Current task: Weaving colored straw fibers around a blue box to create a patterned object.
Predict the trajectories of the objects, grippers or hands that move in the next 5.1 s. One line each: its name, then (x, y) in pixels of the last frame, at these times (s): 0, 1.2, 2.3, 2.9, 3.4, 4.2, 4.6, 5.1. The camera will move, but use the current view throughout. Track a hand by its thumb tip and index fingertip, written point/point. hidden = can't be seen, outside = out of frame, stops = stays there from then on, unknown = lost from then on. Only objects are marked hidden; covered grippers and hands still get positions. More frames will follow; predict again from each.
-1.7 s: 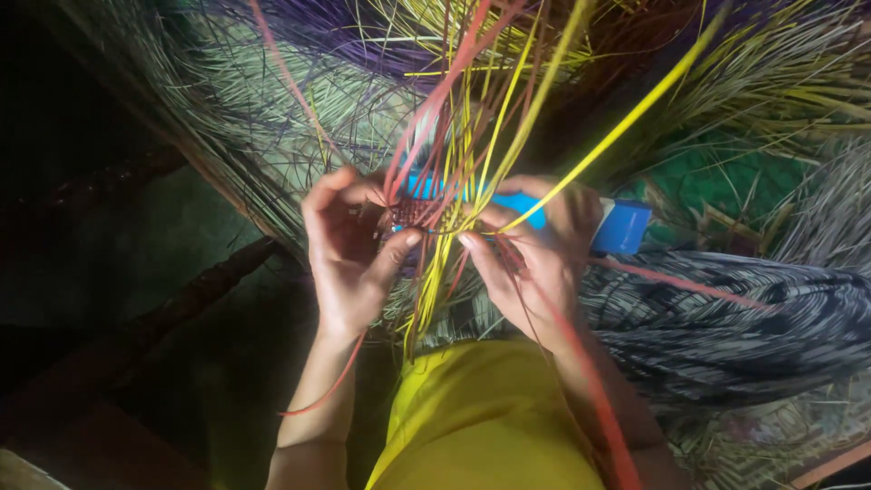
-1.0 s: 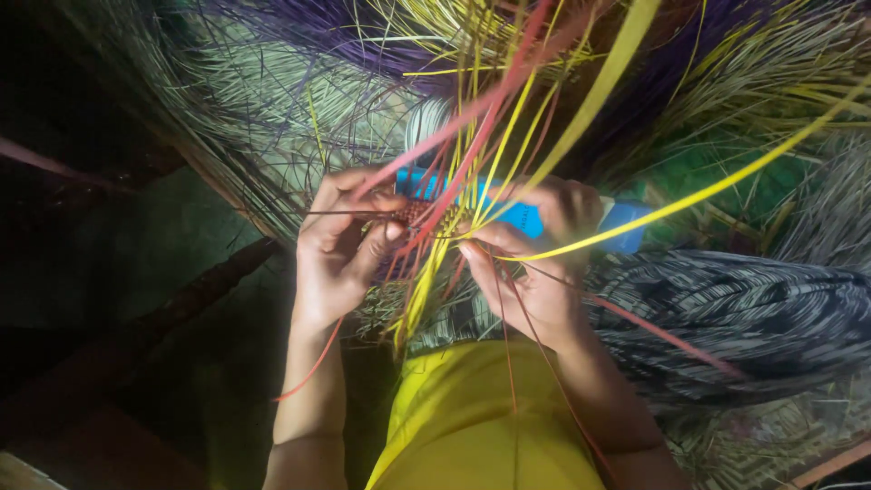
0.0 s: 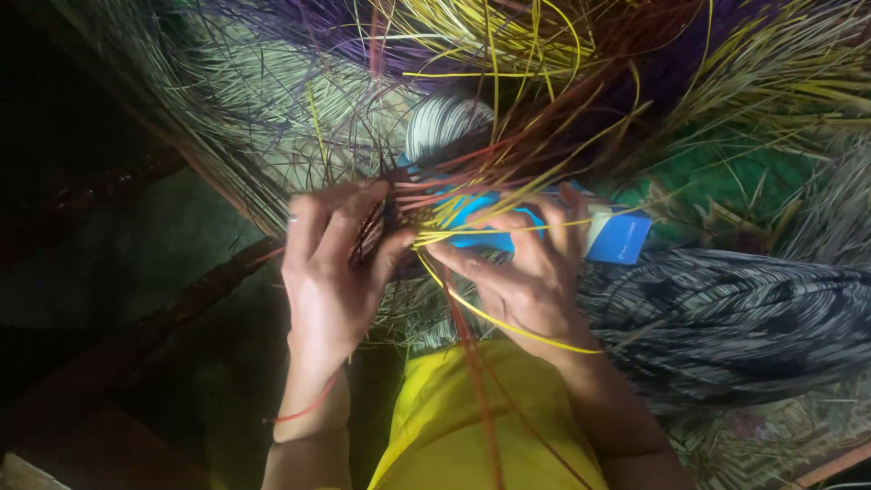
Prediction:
red and yellow straw weaving: (415, 218) (416, 218) (420, 218) (411, 221) (420, 222) (441, 222) (444, 233) (440, 233)
left hand: (410, 231)/(380, 186) (391, 231)/(412, 210) (402, 234)/(403, 185) (391, 239)/(400, 180) (397, 246)/(410, 172) (416, 238)/(421, 189) (419, 230)/(402, 226) (410, 229)/(392, 226)
right hand: (440, 256)/(427, 252) (483, 249)/(432, 239) (476, 250)/(428, 244) (475, 244)/(420, 247) (462, 250)/(423, 240) (471, 240)/(465, 248) (460, 280)/(479, 248) (477, 248)/(467, 246)

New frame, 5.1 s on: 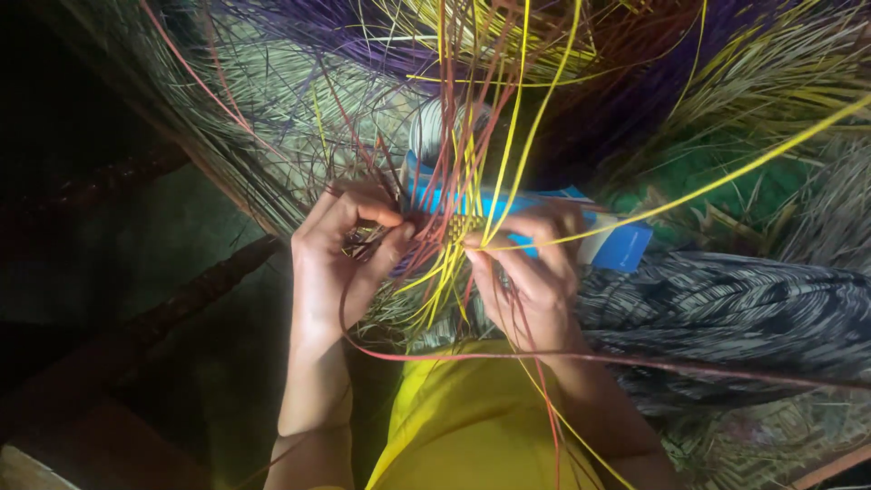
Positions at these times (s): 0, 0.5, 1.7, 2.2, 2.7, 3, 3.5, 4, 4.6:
left hand: (414, 224)/(396, 221) (418, 205)/(403, 190) (419, 209)/(409, 201) (417, 212)/(406, 210) (418, 229)/(410, 220) (393, 212)/(395, 205) (358, 209)/(302, 185) (428, 259)/(396, 228) (422, 234)/(410, 223)
right hand: (479, 244)/(470, 242) (482, 246)/(483, 237) (513, 234)/(506, 234) (497, 246)/(490, 244) (497, 248)/(485, 253) (475, 243)/(460, 248) (459, 243)/(465, 239) (480, 238)/(463, 250) (492, 232)/(471, 234)

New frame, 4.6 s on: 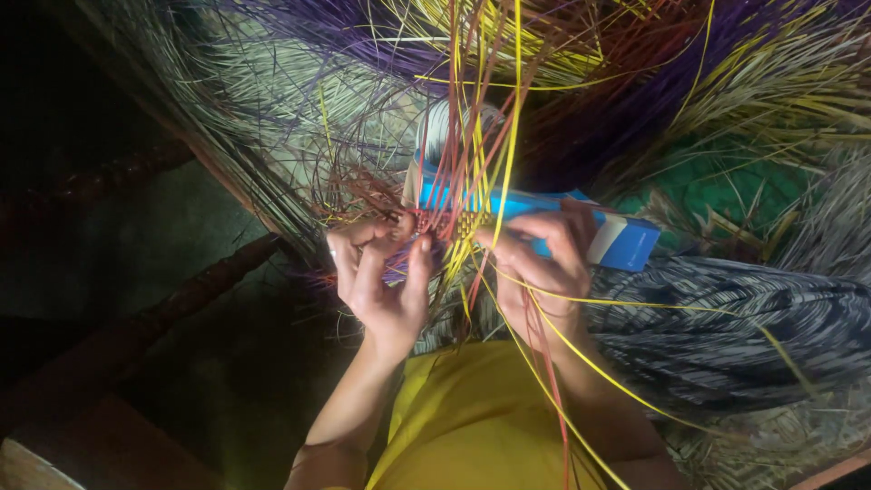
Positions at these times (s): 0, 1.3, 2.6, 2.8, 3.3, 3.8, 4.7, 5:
red and yellow straw weaving: (450, 225) (450, 223) (451, 226) (450, 225) (449, 227) (446, 231) (448, 239) (445, 244)
left hand: (425, 235)/(413, 224) (447, 230)/(406, 215) (447, 234)/(409, 220) (448, 234)/(407, 217) (448, 236)/(410, 206) (441, 239)/(405, 200) (463, 277)/(403, 199) (429, 267)/(405, 204)
right hand: (495, 234)/(475, 235) (494, 245)/(484, 251) (517, 245)/(492, 249) (519, 244)/(488, 246) (512, 242)/(482, 241) (507, 244)/(478, 245) (519, 250)/(485, 248) (511, 251)/(484, 259)

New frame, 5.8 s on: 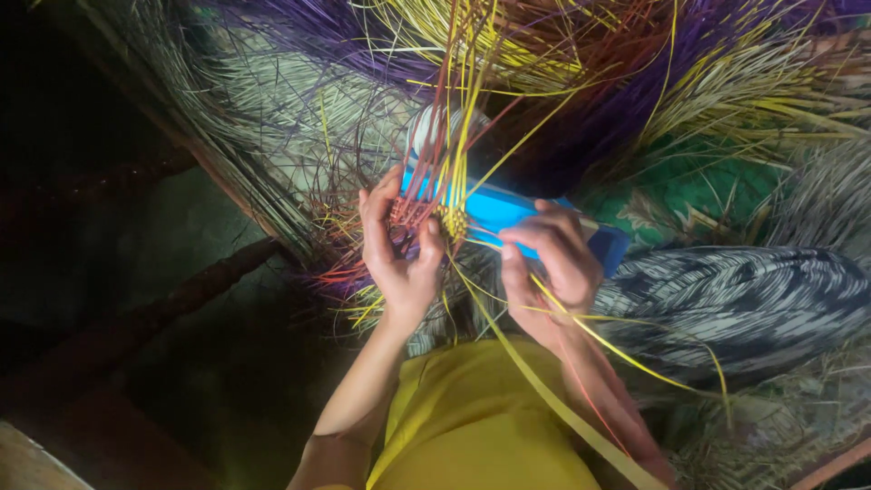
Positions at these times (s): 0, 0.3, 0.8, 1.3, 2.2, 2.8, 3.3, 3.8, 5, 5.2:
blue cardboard box: (506, 218) (513, 216) (519, 217) (522, 211) (505, 200) (498, 198) (498, 196) (499, 199) (502, 185) (504, 187)
red and yellow straw weaving: (434, 218) (439, 223) (456, 237) (489, 241) (490, 226) (480, 230) stops
left hand: (435, 221)/(400, 184) (434, 226)/(387, 186) (463, 253)/(438, 199) (500, 247)/(477, 203) (495, 241)/(446, 203) (483, 238)/(439, 206) (479, 234)/(435, 206) (488, 237)/(443, 208) (404, 237)/(396, 236) (413, 235)/(409, 218)
right hand: (512, 241)/(501, 239) (514, 248)/(497, 249) (492, 268)/(493, 241) (535, 242)/(513, 240) (588, 220)/(580, 210) (631, 219)/(613, 198) (634, 235)/(610, 178) (569, 259)/(556, 244) (512, 223)/(508, 217) (510, 222)/(512, 219)

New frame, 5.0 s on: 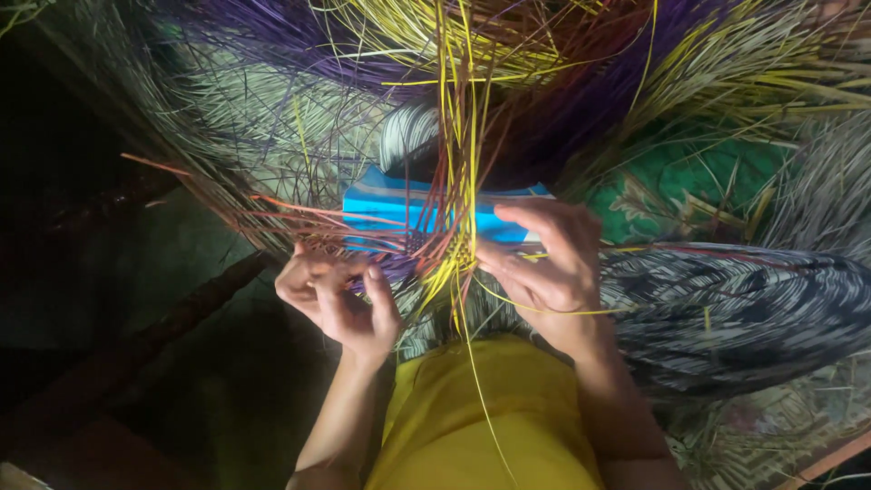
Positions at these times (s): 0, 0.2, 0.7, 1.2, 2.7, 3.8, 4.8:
blue cardboard box: (460, 218) (462, 219) (466, 215) (476, 212) (450, 378) (474, 303) (474, 303)
red and yellow straw weaving: (444, 250) (445, 252) (451, 250) (460, 249) (474, 352) (458, 254) (471, 210)
left hand: (370, 269)/(364, 266) (383, 263)/(374, 248) (415, 249)/(407, 251) (413, 273)/(395, 276) (464, 300)/(468, 315) (400, 265)/(423, 272) (427, 198)/(431, 210)
right hand: (479, 249)/(474, 244) (478, 248)/(477, 246) (490, 260)/(484, 247) (485, 257)/(509, 240) (525, 361)/(495, 351) (503, 211)/(488, 204) (492, 214)/(444, 127)

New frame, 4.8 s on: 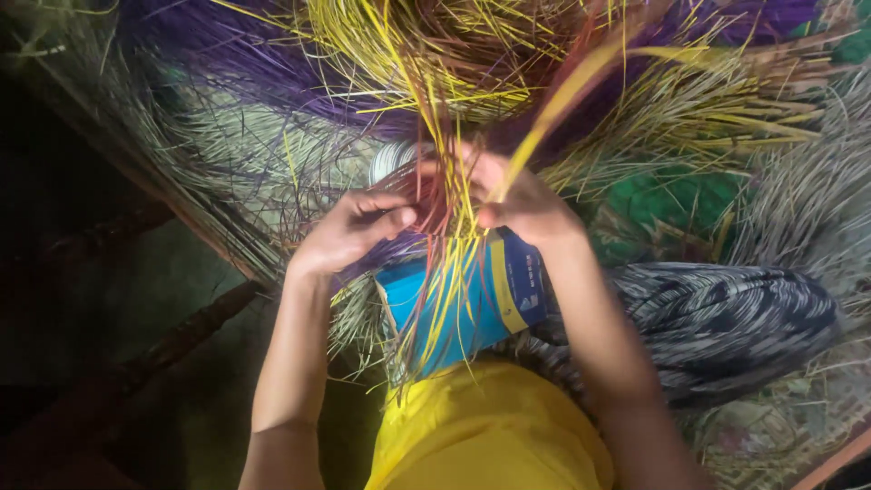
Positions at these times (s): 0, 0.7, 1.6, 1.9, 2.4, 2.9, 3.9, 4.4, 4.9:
red and yellow straw weaving: (452, 229) (477, 237) (470, 252) (463, 251) (462, 249) (467, 262) (458, 253) stops
left hand: (411, 218)/(416, 229) (419, 236)/(434, 238) (446, 248)/(442, 240) (441, 247)/(425, 246) (431, 245)/(429, 248) (437, 248)/(440, 250) (426, 261)/(424, 253) (430, 251)/(429, 253) (438, 253)/(435, 252)
right hand: (470, 230)/(427, 155) (511, 181)/(511, 145) (500, 212)/(501, 187) (485, 212)/(488, 186) (448, 250)/(461, 193) (497, 241)/(497, 201) (438, 255)/(436, 245) (452, 242)/(445, 235) (420, 256)/(423, 260)

